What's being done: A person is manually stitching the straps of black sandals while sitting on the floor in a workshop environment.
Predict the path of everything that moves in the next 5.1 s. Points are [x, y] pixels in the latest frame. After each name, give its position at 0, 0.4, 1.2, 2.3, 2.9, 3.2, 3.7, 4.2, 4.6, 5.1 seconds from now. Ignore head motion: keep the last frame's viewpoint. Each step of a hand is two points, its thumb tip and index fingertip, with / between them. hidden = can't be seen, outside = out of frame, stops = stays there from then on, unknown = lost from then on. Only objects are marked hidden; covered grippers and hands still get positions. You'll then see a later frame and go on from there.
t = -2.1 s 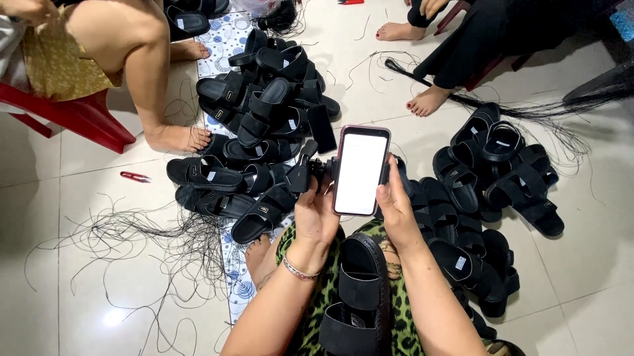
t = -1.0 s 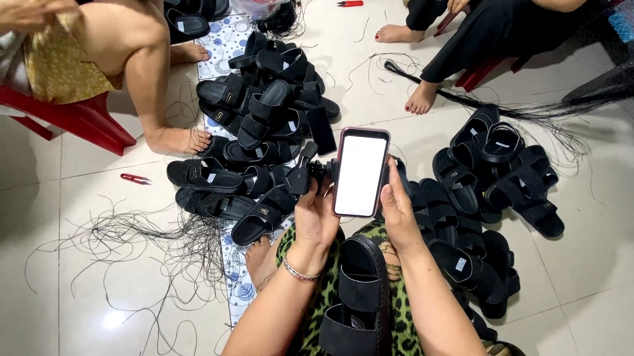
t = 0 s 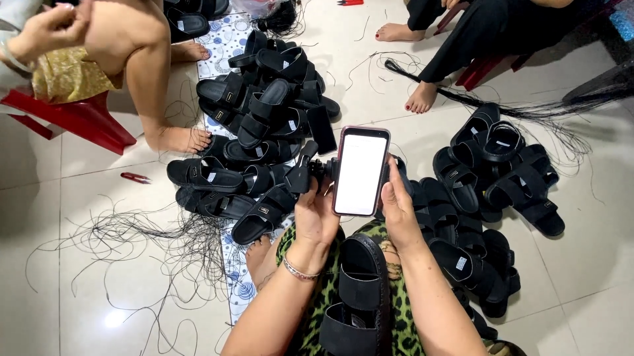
smartphone in black clamp mount: [361, 172] [361, 173] [361, 173] [363, 175] [364, 176] [363, 177] [372, 175] [429, 116] [479, 74] [495, 68]
left hand: [314, 181]/[315, 176] [314, 181]/[316, 178] [314, 181]/[316, 177] [315, 181]/[316, 180] [318, 180]/[317, 183] [317, 180]/[317, 183] [325, 181]/[322, 184] [330, 179]/[320, 163] [335, 181]/[340, 169] [336, 175]/[345, 169]
right hand: [388, 182]/[389, 154] [389, 182]/[389, 155] [393, 182]/[386, 158] [399, 175]/[380, 165] [393, 179]/[380, 171] [392, 178]/[380, 172] [401, 172]/[390, 171] [462, 118]/[447, 120] [510, 78]/[495, 76] [525, 73]/[510, 71]

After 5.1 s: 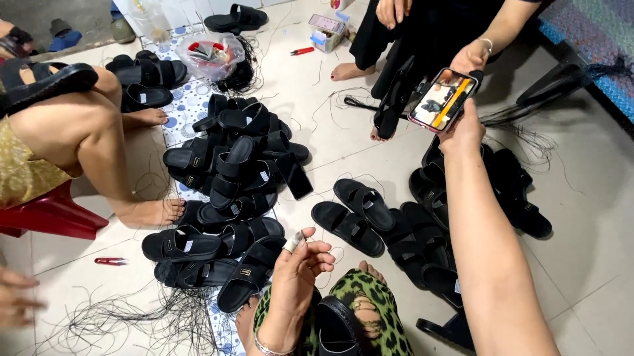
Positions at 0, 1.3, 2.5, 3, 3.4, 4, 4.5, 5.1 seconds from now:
black two-strap sandal: [341, 331] [341, 331] outside outside outside outside outside outside
stitching awl: hidden hidden hidden hidden hidden hidden [466, 334] [404, 344]
left hand: [302, 242]/[313, 230] [289, 281]/[297, 265] outside outside outside outside outside [318, 335]/[321, 309]
right hand: [471, 102]/[458, 101] outside outside outside outside outside [459, 332]/[453, 314] outside/[378, 339]

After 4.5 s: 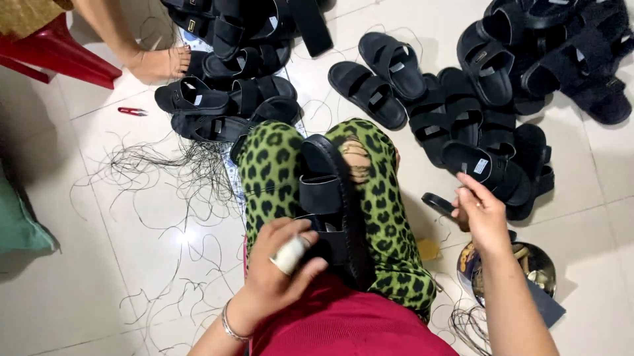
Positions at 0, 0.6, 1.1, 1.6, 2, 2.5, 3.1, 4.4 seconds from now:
black two-strap sandal: [331, 211] [316, 209] [316, 203] [313, 204] [309, 193] [307, 191] [315, 192] [316, 192]
stitching awl: [468, 196] [392, 177] [379, 171] [367, 168] [350, 173] [350, 172] [351, 170] [373, 173]
black stitching thread: hidden hidden hidden hidden hidden [304, 165] [315, 170] [318, 176]
left hand: [324, 258]/[315, 235] [299, 162]/[302, 133] [319, 163]/[324, 140] [320, 161]/[320, 144] [310, 173]/[301, 151] [297, 177]/[289, 179] [309, 179]/[313, 171] [314, 189]/[298, 155]
right hand: [461, 194]/[458, 178] [389, 191]/[364, 172] [397, 193]/[354, 171] [375, 186]/[341, 167] [349, 187]/[348, 168] [358, 170]/[352, 163] [352, 179]/[347, 157] [392, 193]/[345, 167]

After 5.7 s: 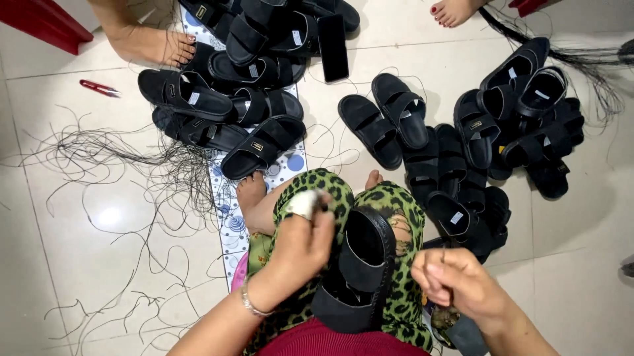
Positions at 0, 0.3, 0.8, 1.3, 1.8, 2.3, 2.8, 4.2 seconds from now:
stitching awl: [436, 282] [431, 257] [391, 277] [412, 265] [434, 253] [441, 262] [422, 258] [483, 261]
black stitching thread: [404, 257] [411, 240] [380, 267] [396, 235] [396, 232] [277, 232] [364, 256] [365, 255]
left hand: [331, 219]/[334, 197] [364, 251]/[354, 208] [371, 275]/[374, 245] [327, 253]/[345, 240] [279, 163]/[295, 167] [165, 199]/[152, 214] [367, 239]/[368, 225] [350, 247]/[360, 230]
right hand: [429, 266]/[442, 288] [437, 241]/[428, 250] [383, 268]/[378, 258] [507, 231]/[477, 206] [426, 231]/[421, 253] [436, 271]/[414, 240] [435, 279]/[396, 252] [491, 282]/[456, 243]

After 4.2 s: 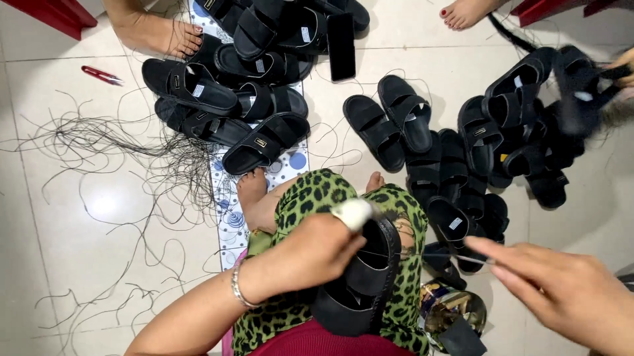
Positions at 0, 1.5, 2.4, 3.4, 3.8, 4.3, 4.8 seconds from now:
stitching awl: [487, 262] [432, 269] [434, 255] [399, 249] [399, 247] [408, 250] [446, 278]
black stitching thread: [372, 254] [400, 234] [365, 248] [376, 246] [375, 245] [382, 248] [403, 251]
left hand: [357, 246]/[368, 229] [182, 118]/[217, 129] [236, 193]/[223, 186] [374, 258]/[356, 250] [361, 270]/[353, 272] [366, 248]/[378, 225] [362, 224]/[372, 205]
right hand: [495, 283]/[461, 244] [438, 253]/[425, 268] [438, 268]/[409, 241] [404, 255]/[411, 247] [404, 252]/[409, 244] [428, 263]/[410, 234] [459, 269]/[470, 298]

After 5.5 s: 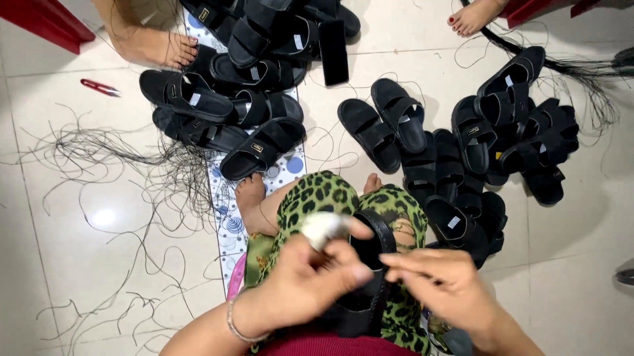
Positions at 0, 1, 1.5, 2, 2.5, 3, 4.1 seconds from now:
black two-strap sandal: [359, 277] [359, 277] [359, 277] [347, 284] [346, 282] [352, 277] [355, 285]
stitching awl: [416, 271] [424, 251] [462, 248] [421, 253] [382, 245] [387, 242] [435, 264]
black stitching thread: [378, 267] [391, 234] [267, 229] [361, 257] [364, 251] [367, 245] [392, 245]
left hand: [359, 268]/[364, 230] [263, 149]/[285, 163] [156, 193]/[151, 206] [363, 249]/[377, 226] [362, 236]/[367, 219] [362, 263]/[353, 259] [367, 242]/[375, 217]
right hand: [402, 278]/[387, 261] [422, 227]/[416, 250] [458, 258]/[441, 219] [426, 275]/[391, 251] [386, 252]/[390, 243] [393, 246]/[391, 233] [432, 265]/[434, 283]

